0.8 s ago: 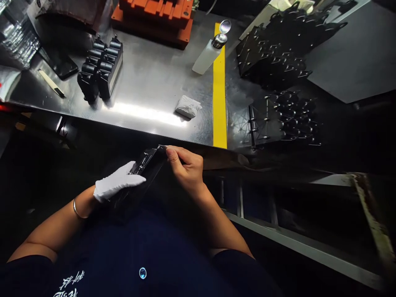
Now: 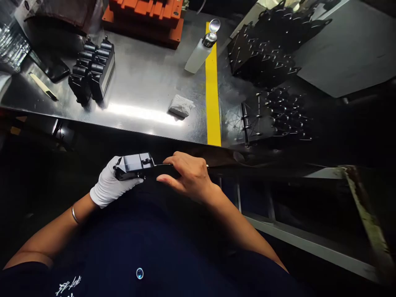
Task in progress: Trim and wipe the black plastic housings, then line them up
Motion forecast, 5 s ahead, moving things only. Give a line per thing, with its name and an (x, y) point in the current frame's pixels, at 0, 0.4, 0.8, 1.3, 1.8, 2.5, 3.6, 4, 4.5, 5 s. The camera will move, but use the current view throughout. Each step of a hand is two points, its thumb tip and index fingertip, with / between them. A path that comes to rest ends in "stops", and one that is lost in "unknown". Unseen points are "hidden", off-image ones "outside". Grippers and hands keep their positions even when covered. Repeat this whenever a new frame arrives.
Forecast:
black plastic housing with silver strip: (136, 167) (141, 173) (142, 172) (138, 173) (144, 185) (141, 180) (126, 157) (129, 165) (128, 166) (129, 169)
thin white-handled trimming knife: (183, 165) (188, 167) (186, 167) (180, 170) (171, 175) (166, 181) (154, 165) (156, 158) (154, 163) (158, 171)
left hand: (142, 179)/(131, 163) (141, 185)/(135, 169) (142, 185)/(137, 168) (139, 181)/(136, 164) (141, 192)/(146, 181) (139, 185)/(143, 174) (131, 161)/(133, 156) (129, 164)/(135, 160) (126, 166)/(132, 161) (126, 169)/(130, 165)
right hand: (158, 176)/(165, 166) (156, 180)/(175, 178) (156, 181)/(173, 178) (170, 169)/(169, 176) (168, 177)/(172, 185) (157, 201)/(167, 183) (154, 164)/(150, 162) (156, 162)/(150, 157) (153, 163)/(152, 165) (156, 174)/(155, 175)

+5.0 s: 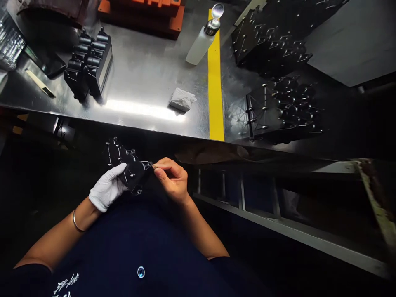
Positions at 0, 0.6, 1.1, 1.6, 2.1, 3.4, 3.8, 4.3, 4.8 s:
black plastic housing with silver strip: (128, 166) (130, 169) (130, 165) (137, 183) (129, 158) (133, 168) (134, 170) (130, 162) (131, 161)
thin white-handled trimming knife: (157, 167) (156, 195) (162, 176) (170, 169) (178, 163) (163, 165) (182, 157) (178, 167) (156, 161)
left hand: (125, 165)/(130, 161) (130, 186)/(138, 164) (134, 172)/(139, 164) (134, 171)/(126, 188) (137, 160)/(137, 157) (133, 166)/(138, 163) (130, 166)/(139, 159) (125, 160)/(131, 153) (129, 162)/(138, 155)
right hand: (155, 170)/(154, 171) (155, 225)/(161, 202) (154, 191)/(163, 184) (164, 179)/(164, 149) (162, 159)/(156, 163) (162, 170)/(162, 174) (159, 165)/(167, 170) (169, 164)/(162, 177) (156, 157)/(150, 164)

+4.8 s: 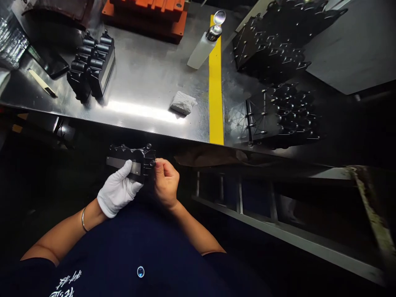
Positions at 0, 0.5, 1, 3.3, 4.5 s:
black plastic housing with silver strip: (131, 163) (131, 164) (131, 164) (119, 160) (130, 167)
thin white-handled trimming knife: (157, 163) (159, 169) (160, 172) (176, 156) (184, 172)
left hand: (129, 163)/(138, 156) (129, 164)/(135, 156) (132, 167)/(137, 164) (135, 165)/(131, 163) (140, 171)/(142, 163)
right hand: (157, 159)/(150, 166) (160, 170)/(154, 173) (160, 173)/(154, 174) (166, 159)/(166, 156) (157, 181)/(166, 187)

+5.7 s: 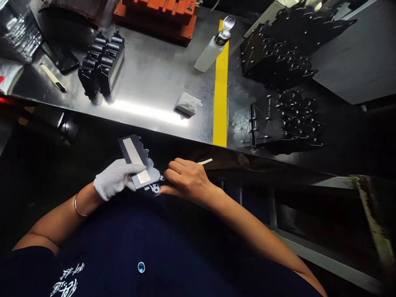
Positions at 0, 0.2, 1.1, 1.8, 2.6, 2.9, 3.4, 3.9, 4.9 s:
black plastic housing with silver strip: (139, 164) (143, 165) (140, 186) (140, 191) (142, 189) (142, 189) (144, 194) (142, 185) (145, 187)
thin white-handled trimming knife: (188, 168) (190, 169) (165, 161) (159, 182) (169, 176) (169, 175) (164, 185) (163, 179) (165, 185)
left hand: (147, 166)/(149, 163) (147, 165)/(146, 170) (146, 166)/(138, 173) (148, 173)/(142, 178) (146, 172)/(142, 178) (147, 173)/(142, 179) (150, 175)/(143, 181) (146, 168)/(139, 174) (150, 169)/(143, 174)
right hand: (154, 190)/(172, 182) (155, 191)/(175, 186) (165, 168)/(156, 165) (160, 185)/(148, 174) (159, 176)/(157, 185) (159, 175)/(158, 185) (161, 186)/(165, 199) (163, 180)/(158, 188) (153, 196)/(173, 194)

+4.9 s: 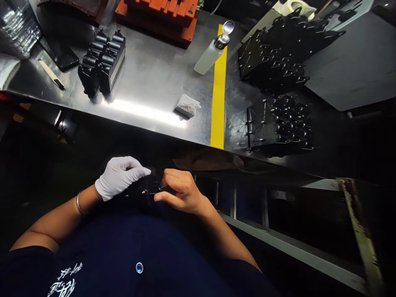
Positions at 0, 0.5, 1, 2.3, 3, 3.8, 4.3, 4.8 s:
black plastic housing with silver strip: (144, 187) (140, 181) (142, 181) (140, 176) (143, 179) (147, 112) (149, 77) (119, 66)
thin white-handled trimming knife: (164, 186) (164, 177) hidden (163, 172) (159, 169) (154, 166) (193, 140) hidden
left hand: (149, 169)/(142, 174) (147, 158)/(139, 168) (149, 156)/(138, 167) (145, 148)/(140, 165) (148, 160)/(140, 167) unknown
right hand: (152, 197)/(171, 195) (155, 186)/(163, 184) (159, 188)/(168, 193) (162, 173)/(158, 180) (175, 192)/(169, 200) (156, 140)/(156, 134) (195, 114)/(195, 116) unknown

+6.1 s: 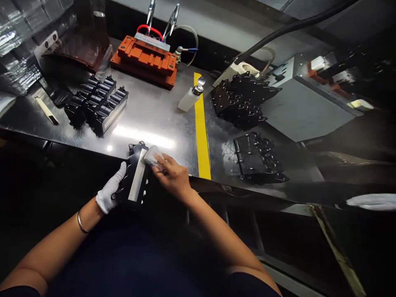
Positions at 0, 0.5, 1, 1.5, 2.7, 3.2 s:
thin white-handled trimming knife: hidden (164, 186) (167, 150) hidden (178, 171) (181, 175)
black plastic housing with silver strip: (134, 176) (135, 166) (134, 169) hidden (140, 179) (139, 178)
gray-white wiping pad: (153, 156) (131, 181) (157, 142) (173, 148) stops
right hand: (152, 171)/(150, 160) (136, 187)/(133, 172) (154, 152)/(155, 143) (177, 148)/(175, 151) (159, 162)/(162, 168) (156, 172)/(160, 176)

